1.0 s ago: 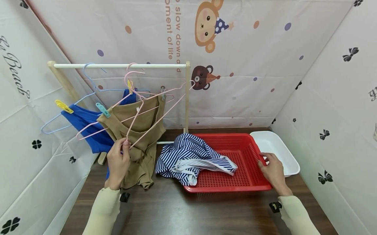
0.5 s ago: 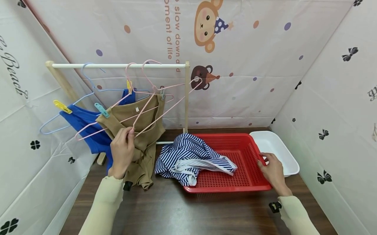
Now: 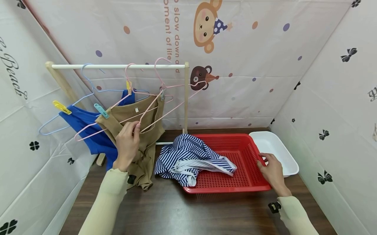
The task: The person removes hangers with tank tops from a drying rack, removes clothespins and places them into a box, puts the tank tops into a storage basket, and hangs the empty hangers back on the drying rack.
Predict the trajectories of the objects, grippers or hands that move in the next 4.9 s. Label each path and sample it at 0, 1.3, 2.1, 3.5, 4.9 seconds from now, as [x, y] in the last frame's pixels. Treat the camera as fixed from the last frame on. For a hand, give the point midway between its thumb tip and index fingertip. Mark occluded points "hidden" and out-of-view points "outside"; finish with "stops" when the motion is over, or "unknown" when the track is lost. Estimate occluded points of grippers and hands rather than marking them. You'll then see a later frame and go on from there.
blue and white striped tank top: [190, 161] [190, 161] [192, 160] [203, 166] [203, 163]
left hand: [139, 124] [163, 136] [171, 152] [201, 152] [185, 145]

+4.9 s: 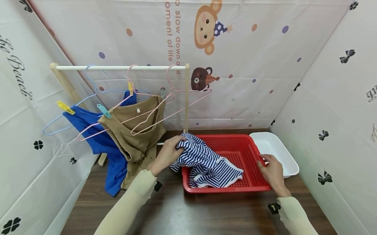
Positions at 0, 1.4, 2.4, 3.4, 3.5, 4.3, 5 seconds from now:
blue and white striped tank top: [203, 163] [207, 163] [214, 165] stops
left hand: [186, 145] [183, 151] [203, 167] [161, 136] [152, 133] [96, 118] [105, 126]

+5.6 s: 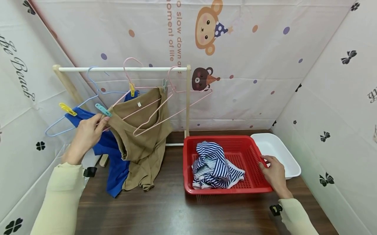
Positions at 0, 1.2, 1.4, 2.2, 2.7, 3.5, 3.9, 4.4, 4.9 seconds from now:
pink wire hanger: [131, 101] [132, 119] [135, 124] [140, 133] [149, 140] [165, 146] [176, 149] [188, 143] [198, 129]
khaki tank top: [141, 136] [141, 151] [142, 152] [145, 155] [148, 158] [159, 163] [166, 165] [173, 162] [182, 153]
teal clothespin: [103, 110] [103, 130] [106, 134] [110, 141] [119, 146] [137, 149] [146, 150] [156, 144] [165, 132]
gray clothespin: [165, 85] [165, 109] [166, 113] [170, 122] [181, 132] [199, 143] [212, 148] [222, 141] [236, 125]
left hand: [104, 123] [105, 141] [109, 144] [112, 155] [118, 161] [133, 164] [141, 164] [153, 157] [164, 145]

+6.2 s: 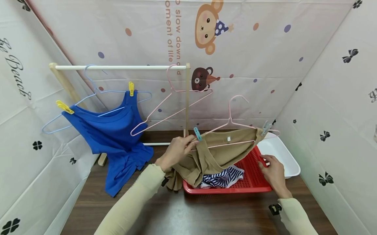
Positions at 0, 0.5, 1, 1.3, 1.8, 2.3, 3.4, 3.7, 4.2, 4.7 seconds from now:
pink wire hanger: [230, 132] [226, 142] [228, 147] stops
khaki tank top: [211, 155] [208, 162] [208, 164] stops
teal clothespin: [197, 134] [198, 146] [201, 151] stops
gray clothespin: [266, 127] [256, 138] [254, 145] [254, 145] [255, 144] [255, 145] [276, 146] [272, 152] [270, 162] [270, 162]
left hand: [197, 144] [199, 155] [199, 159] stops
right hand: [264, 160] [264, 161] [263, 159] [266, 157] [264, 143] [259, 143] [277, 144] [274, 151] [275, 140] [245, 138]

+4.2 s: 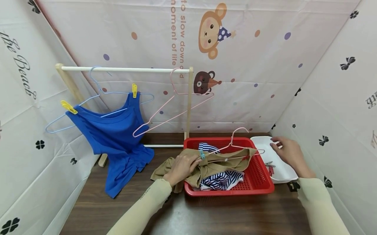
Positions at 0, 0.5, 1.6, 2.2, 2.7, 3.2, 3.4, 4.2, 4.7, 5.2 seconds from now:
teal clothespin: [202, 155] [202, 154] [202, 155] [202, 156] [202, 151] [216, 141] [227, 137] [273, 128] [278, 137] [274, 152]
right hand: [275, 144] [246, 141] [203, 155] [202, 156] [203, 153] [216, 144] [227, 140] [275, 128] [280, 137] [275, 152]

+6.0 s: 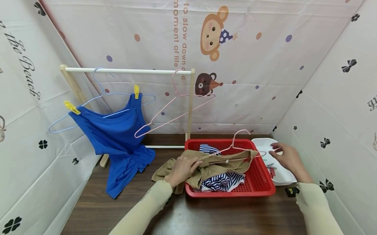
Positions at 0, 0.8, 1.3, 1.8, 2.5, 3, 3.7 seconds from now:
right hand: [273, 150] [255, 153] [253, 154] [257, 152] [266, 152] [270, 150] [272, 151]

